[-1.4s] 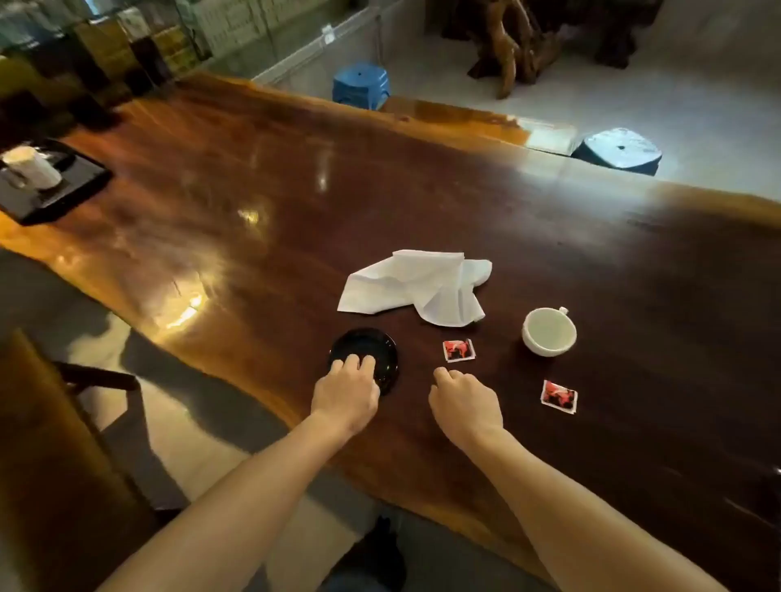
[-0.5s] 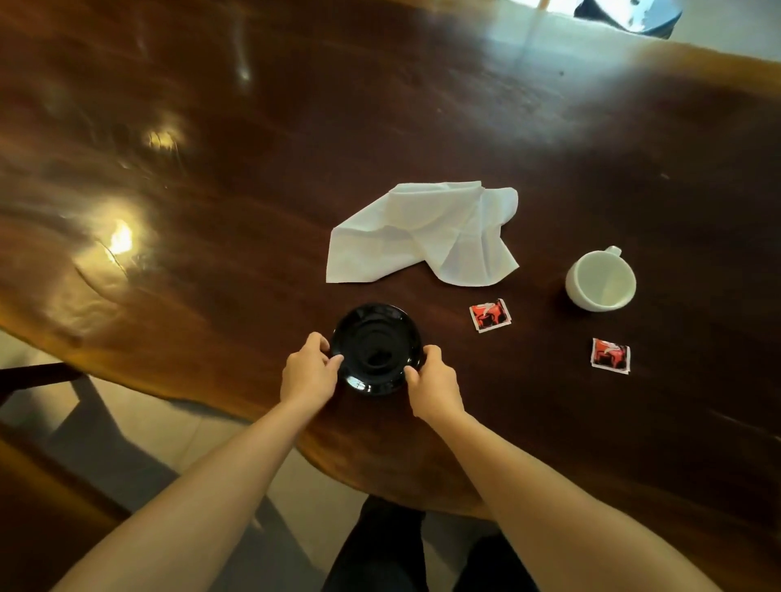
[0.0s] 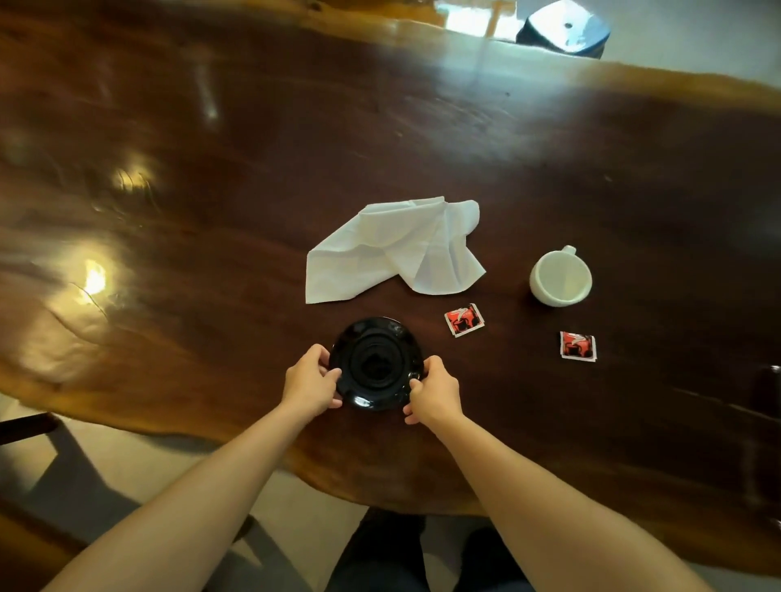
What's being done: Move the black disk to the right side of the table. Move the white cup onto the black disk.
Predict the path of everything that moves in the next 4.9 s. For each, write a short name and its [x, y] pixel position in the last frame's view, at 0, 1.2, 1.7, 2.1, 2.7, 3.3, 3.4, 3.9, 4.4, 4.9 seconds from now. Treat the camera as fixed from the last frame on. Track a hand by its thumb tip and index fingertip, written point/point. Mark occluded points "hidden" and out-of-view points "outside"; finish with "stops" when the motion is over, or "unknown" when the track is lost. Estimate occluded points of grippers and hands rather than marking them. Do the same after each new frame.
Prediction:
black saucer: [376, 363] [683, 442] [734, 444] [731, 438] [727, 431] [728, 433] [728, 433] [736, 438] stops
left hand: [336, 369]/[332, 363] [644, 421]/[642, 410] [700, 441]/[691, 431] [690, 437]/[685, 426] [687, 433]/[685, 422] [691, 439]/[682, 423] [690, 437]/[681, 425] [687, 425]/[667, 411] [619, 386]/[613, 380] [562, 335]/[553, 327]
right hand: [417, 382]/[418, 370] [728, 496]/[729, 477] outside/[775, 462] outside/[780, 452] outside/[774, 446] outside/[779, 465] outside/[780, 467] outside [696, 369]/[685, 349] [627, 311]/[612, 284]

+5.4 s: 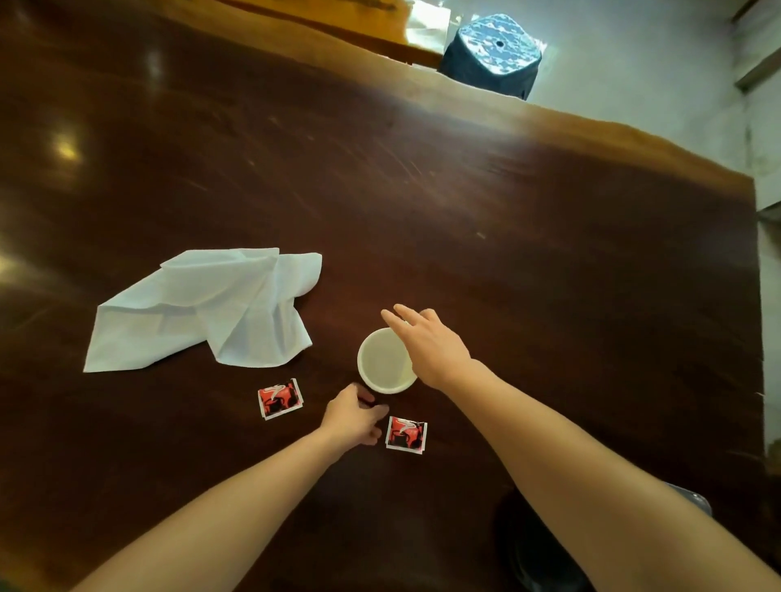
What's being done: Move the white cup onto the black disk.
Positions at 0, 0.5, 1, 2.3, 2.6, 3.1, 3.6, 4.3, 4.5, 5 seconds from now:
white cup: [387, 360] [398, 370] [391, 376] [566, 563] [577, 577] [581, 570] [570, 563] [565, 554] stops
left hand: [385, 407]/[372, 399] [373, 394]/[371, 372] [354, 373]/[357, 351] outside/[542, 509] outside/[556, 522] outside/[564, 519] [548, 591]/[548, 511] [530, 582]/[527, 512] outside/[536, 526] outside/[542, 567]
right hand: [421, 356]/[388, 306] [427, 383]/[418, 346] [419, 416]/[420, 388] [554, 589]/[573, 534] outside/[585, 544] [573, 589]/[593, 540] [567, 591]/[586, 536] outside/[605, 532] outside/[605, 538] outside/[620, 565]

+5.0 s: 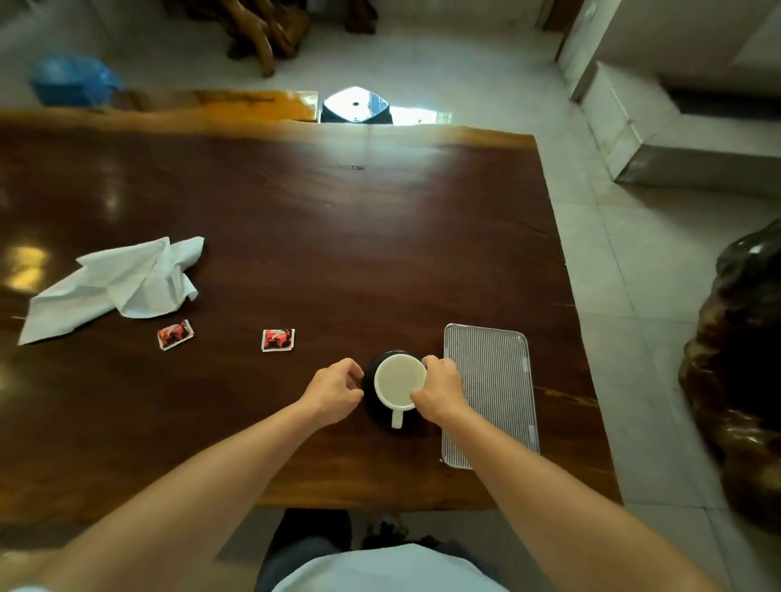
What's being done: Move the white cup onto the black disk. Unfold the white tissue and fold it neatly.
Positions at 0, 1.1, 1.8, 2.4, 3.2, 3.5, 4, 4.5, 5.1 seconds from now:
white tissue napkin: [116, 284] [116, 284] [116, 284] [129, 289] [78, 301] [85, 274] [76, 232] [110, 186] [170, 343]
left hand: [359, 389]/[361, 373] [138, 400]/[145, 397] [68, 322]/[87, 324] [94, 322]/[102, 315] outside/[34, 233] outside outside outside outside
right hand: [416, 392]/[423, 362] [200, 385]/[204, 388] [164, 322]/[167, 323] [191, 311]/[185, 298] [163, 248]/[146, 241] [174, 201]/[154, 188] [176, 120]/[179, 121] [235, 50]/[230, 59] [307, 359]/[287, 374]

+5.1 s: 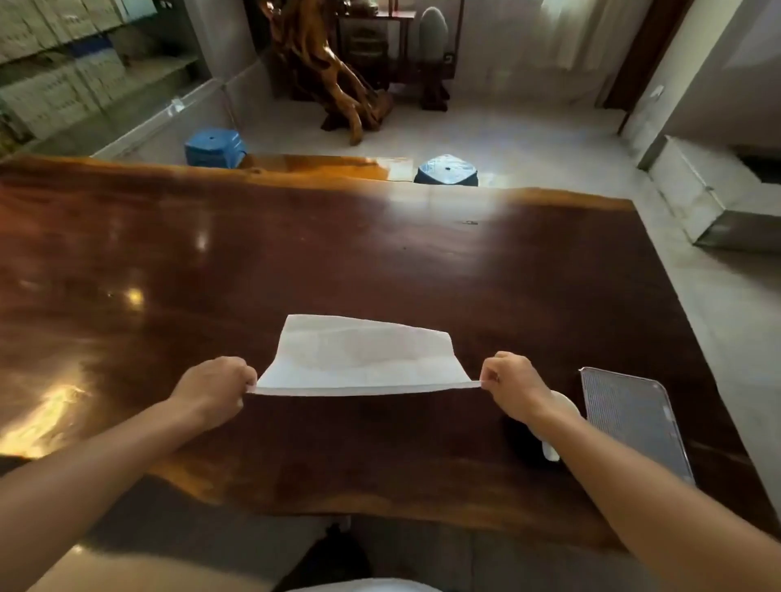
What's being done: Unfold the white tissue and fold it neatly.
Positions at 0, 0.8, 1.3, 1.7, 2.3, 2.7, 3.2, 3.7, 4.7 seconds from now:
white tissue napkin: [365, 360] [359, 394] [359, 385] [360, 392] [357, 394] [357, 392] [357, 392] [359, 392] [346, 402]
left hand: [236, 387]/[253, 390] [261, 380]/[257, 389] [278, 346]/[276, 352] [280, 360]/[278, 363] [279, 356]/[276, 364] [280, 365]/[275, 364] [270, 424]/[265, 428] [271, 440]/[265, 444] [267, 452]/[266, 454]
right hand: [494, 383]/[488, 393] [461, 366]/[459, 371] [443, 340]/[440, 343] [442, 345]/[439, 358] [441, 347]/[440, 360] [440, 369]/[445, 369] [450, 414]/[448, 421] [452, 418]/[457, 419] [404, 371]/[402, 379]

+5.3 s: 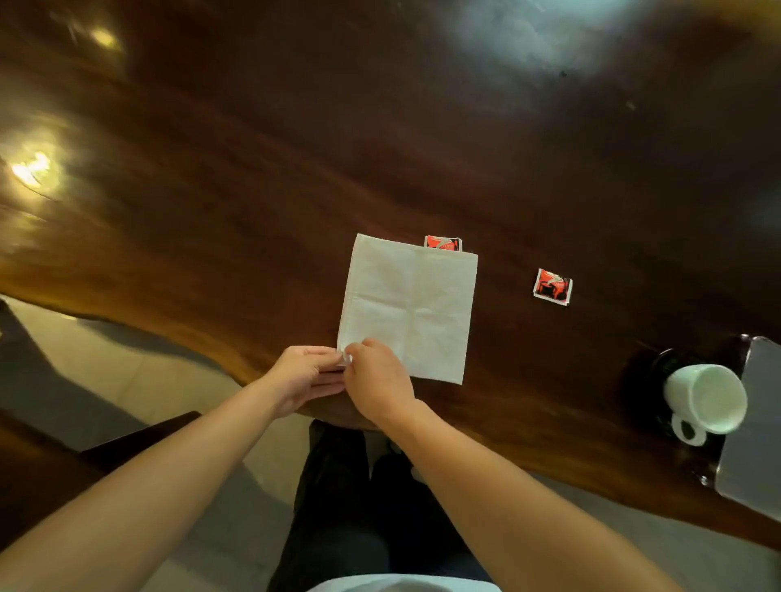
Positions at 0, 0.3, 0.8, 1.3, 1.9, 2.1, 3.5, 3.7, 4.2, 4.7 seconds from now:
white tissue napkin: [409, 308] [408, 308] [410, 311] [407, 312] [401, 309] [402, 309] [397, 315] [396, 321] [408, 344] [400, 342]
left hand: [344, 356]/[350, 356] [355, 357]/[347, 357] [347, 356]/[342, 361] [337, 355]/[332, 360] [384, 327]/[385, 274] [380, 311]/[372, 261] [372, 259]/[375, 236] [368, 258]/[375, 256] [341, 304]/[358, 310] [355, 362]/[356, 344]
right hand: [351, 359]/[347, 359] [381, 365]/[371, 352] [456, 390]/[460, 377] [463, 378]/[458, 388] [407, 308]/[423, 267] [417, 301]/[434, 265] [472, 276]/[466, 263] [467, 287]/[467, 273] [482, 333]/[476, 328] [460, 389]/[445, 369]

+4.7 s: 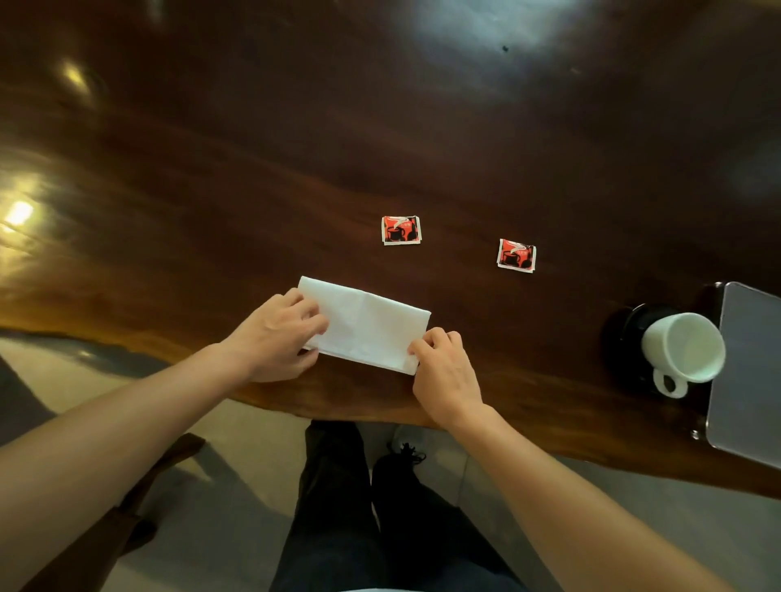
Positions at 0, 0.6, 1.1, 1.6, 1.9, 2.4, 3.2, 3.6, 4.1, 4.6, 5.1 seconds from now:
white tissue napkin: [364, 325] [357, 323] [358, 341] [361, 349] [368, 349] [363, 346] [368, 361] [422, 387] [607, 446] outside outside
left hand: [318, 350]/[319, 332] [341, 329]/[332, 283] [329, 370]/[318, 329] [317, 361]/[305, 343] [342, 329]/[361, 311] [347, 323]/[368, 308] [361, 331]/[366, 328] [439, 320]/[436, 324] [648, 419]/[615, 413] outside outside
right hand: [429, 365]/[413, 347] [369, 335]/[389, 295] [394, 322]/[409, 275] [404, 314]/[428, 287] [373, 366]/[389, 346] [359, 369]/[382, 363] [389, 372]/[396, 376] [483, 394]/[483, 397] [633, 465]/[626, 434] outside outside

